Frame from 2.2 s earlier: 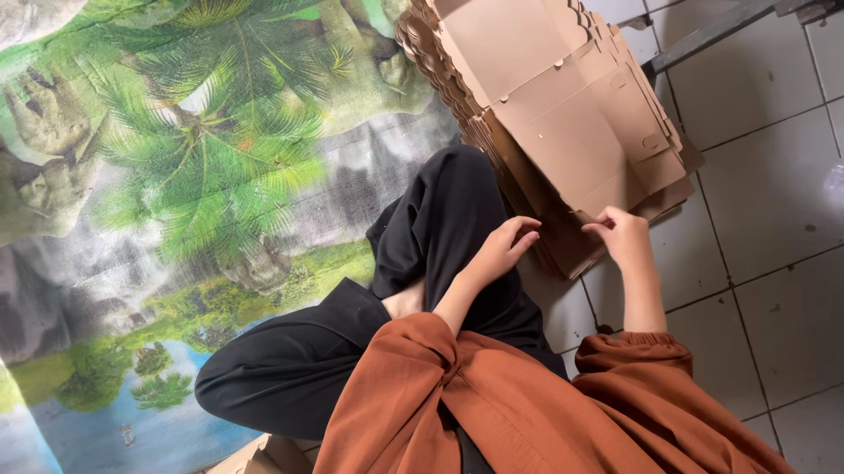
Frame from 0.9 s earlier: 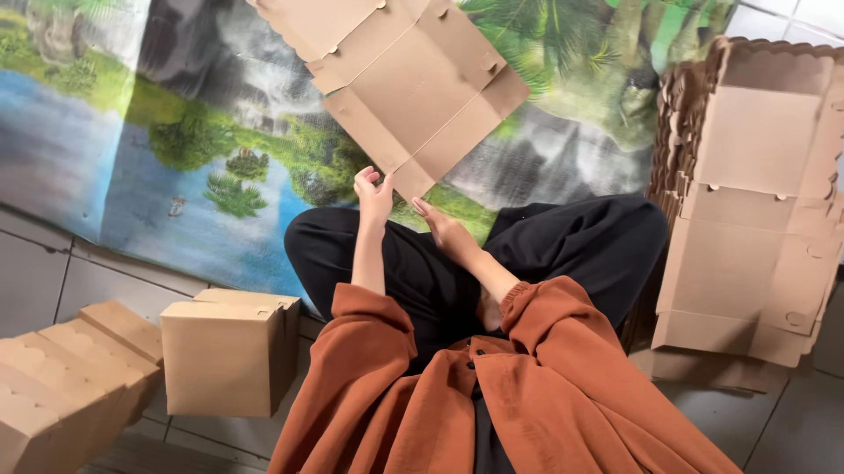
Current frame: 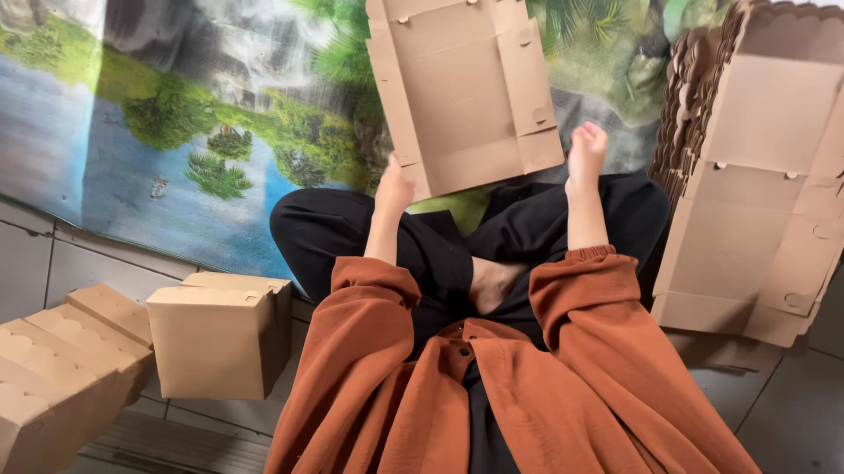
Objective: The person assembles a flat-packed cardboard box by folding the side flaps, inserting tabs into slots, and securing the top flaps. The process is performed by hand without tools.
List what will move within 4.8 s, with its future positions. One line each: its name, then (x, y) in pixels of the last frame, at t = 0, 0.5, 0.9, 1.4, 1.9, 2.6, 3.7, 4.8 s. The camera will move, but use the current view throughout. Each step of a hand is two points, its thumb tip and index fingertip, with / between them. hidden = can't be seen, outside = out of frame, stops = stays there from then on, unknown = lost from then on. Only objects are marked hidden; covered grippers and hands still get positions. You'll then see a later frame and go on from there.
brown cardboard box blank with scalloped lid: (451, 59) (451, 63) (451, 55) (449, 51) (450, 51) (452, 76) (447, 80) (448, 83)
left hand: (414, 182)/(392, 152) (448, 203)/(433, 174) (426, 209)/(433, 166) (429, 207)/(434, 164) (442, 212)/(434, 164) (445, 190)/(438, 189) (468, 203)/(473, 171) (468, 213)/(455, 188)
right hand: (575, 129)/(586, 123) (500, 176)/(505, 160) (511, 179)/(502, 150) (500, 186)/(495, 140) (498, 186)/(494, 148) (512, 171)/(506, 171) (492, 201)/(476, 170) (482, 196)/(481, 169)

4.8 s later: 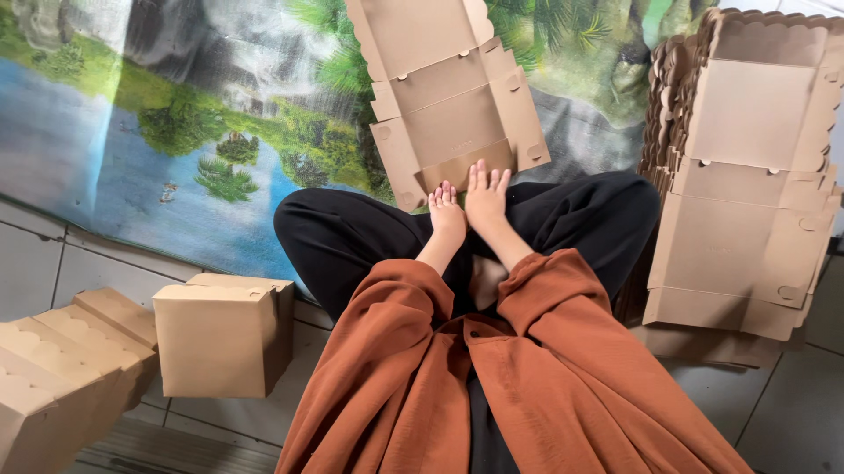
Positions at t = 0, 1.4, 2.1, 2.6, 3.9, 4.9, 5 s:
brown cardboard box blank with scalloped lid: (442, 87) (426, 78) (428, 118) (426, 113) (426, 113) (426, 107) (427, 106)
left hand: (463, 212)/(451, 188) (466, 214)/(473, 191) (441, 185)/(451, 177) (437, 173)/(436, 163) (458, 183)/(462, 157) (464, 189)/(461, 155) (463, 190)/(459, 154)
right hand: (476, 191)/(474, 166) (473, 188)/(495, 167) (550, 126)/(562, 100) (485, 206)/(473, 190) (504, 184)/(480, 155) (483, 145)/(477, 116) (475, 143)/(472, 105)

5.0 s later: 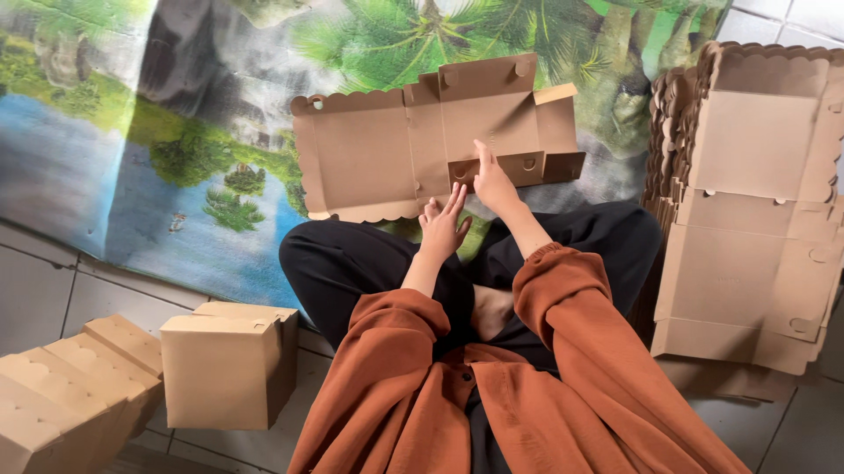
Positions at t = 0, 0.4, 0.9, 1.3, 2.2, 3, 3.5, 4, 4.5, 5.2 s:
brown cardboard box blank with scalloped lid: (433, 142) (483, 143) (488, 144) (487, 140) (487, 139) (495, 123) (495, 126) (489, 120) stops
left hand: (468, 223)/(464, 187) (454, 208)/(458, 191) (465, 220)/(473, 202) (477, 222)/(482, 193) (477, 228)/(481, 193) (424, 221)/(413, 194) (382, 220)/(390, 199) (396, 214)/(400, 204) (408, 222)/(409, 189) (414, 198)/(406, 182)
right hand: (480, 178)/(477, 141) (540, 178)/(537, 177) (504, 236)/(490, 212) (500, 225)/(484, 189) (493, 225)/(489, 190) (521, 203)/(507, 177) (455, 223)/(436, 211) (445, 217)/(422, 185) (446, 218)/(418, 186) (495, 208)/(476, 194)

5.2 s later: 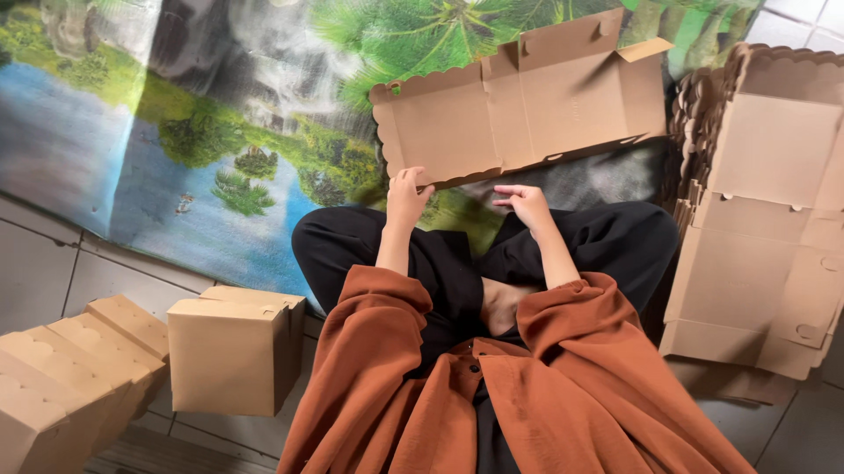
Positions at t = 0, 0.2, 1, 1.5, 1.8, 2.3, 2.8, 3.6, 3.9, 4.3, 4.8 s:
brown cardboard box blank with scalloped lid: (512, 116) (512, 120) (476, 84) (478, 86) (478, 86) (473, 74) (472, 74) (471, 87) stops
left hand: (431, 188)/(423, 171) (430, 204)/(431, 197) (461, 198)/(467, 191) (456, 215)/(470, 199) (456, 214)/(471, 198) (423, 201)/(411, 185) (435, 215)/(433, 187) (464, 206)/(453, 200) (461, 191)/(449, 189) stops
right hand: (514, 202)/(495, 187) (493, 185)/(521, 174) (524, 191)/(536, 179) (511, 239)/(505, 212) (511, 237)/(506, 207) (506, 227)/(507, 190) (507, 203)/(502, 185) (514, 188)/(516, 188) (515, 183)/(525, 177) (487, 225)/(464, 194) (524, 217)/(504, 183)

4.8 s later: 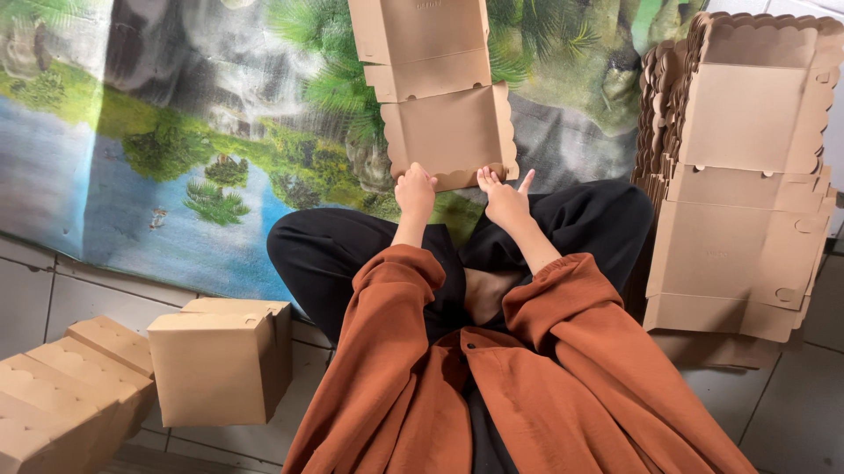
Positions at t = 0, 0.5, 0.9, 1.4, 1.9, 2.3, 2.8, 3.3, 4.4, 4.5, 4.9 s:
brown cardboard box blank with scalloped lid: (438, 74) (447, 82) (432, 90) (409, 152) (403, 136) (399, 133) (399, 131) (400, 129) (458, 121) stops
left hand: (436, 181)/(424, 179) (451, 205)/(450, 205) (476, 224)/(473, 217) (411, 210)/(422, 183) (421, 213)/(426, 179) (422, 201)/(436, 171) (434, 199)/(443, 167) (434, 203)/(442, 167) (422, 190)/(436, 172) (436, 193)/(448, 174) (447, 189)/(448, 174)
right hand: (500, 203)/(478, 170) (462, 190)/(494, 184) (475, 205)/(497, 177) (531, 184)/(535, 161) (476, 220)/(462, 209) (476, 203)/(457, 169) (490, 201)/(466, 166) (522, 195)/(506, 164) (551, 151)/(551, 141) (512, 178)/(505, 178) (490, 196)/(476, 181)

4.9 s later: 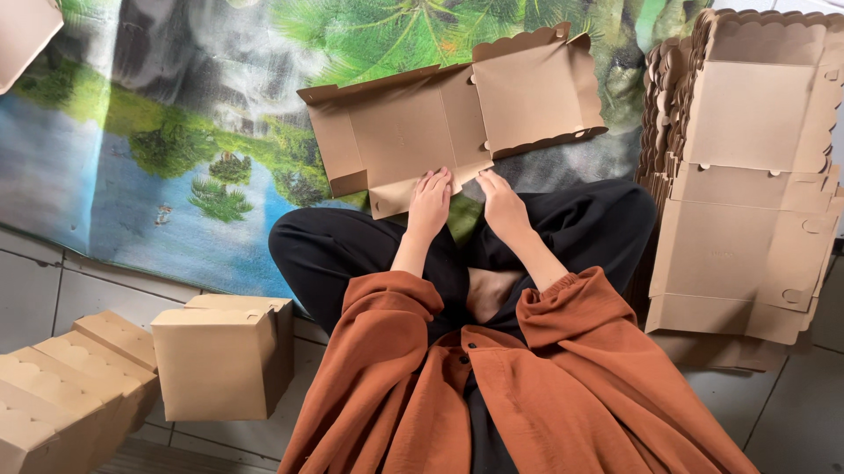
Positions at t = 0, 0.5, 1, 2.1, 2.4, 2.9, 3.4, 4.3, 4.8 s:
brown cardboard box blank with scalloped lid: (459, 121) (455, 117) (453, 114) (453, 116) (454, 115) (454, 114) (486, 102) (490, 98) (487, 95)
left hand: (449, 188)/(449, 173) (461, 207)/(458, 173) (465, 193)/(461, 165) (462, 195)/(460, 165) (464, 195)/(460, 166) (462, 195)/(461, 166) (436, 178)/(445, 157) (394, 212)/(401, 210) (437, 194)/(428, 176)
right hand: (491, 194)/(478, 180) (484, 186)/(463, 161) (476, 193)/(465, 161) (484, 195)/(463, 162) (484, 195)/(464, 162) (486, 195)/(464, 163) (518, 177)/(501, 142) (465, 206)/(447, 176) (463, 201)/(437, 165)

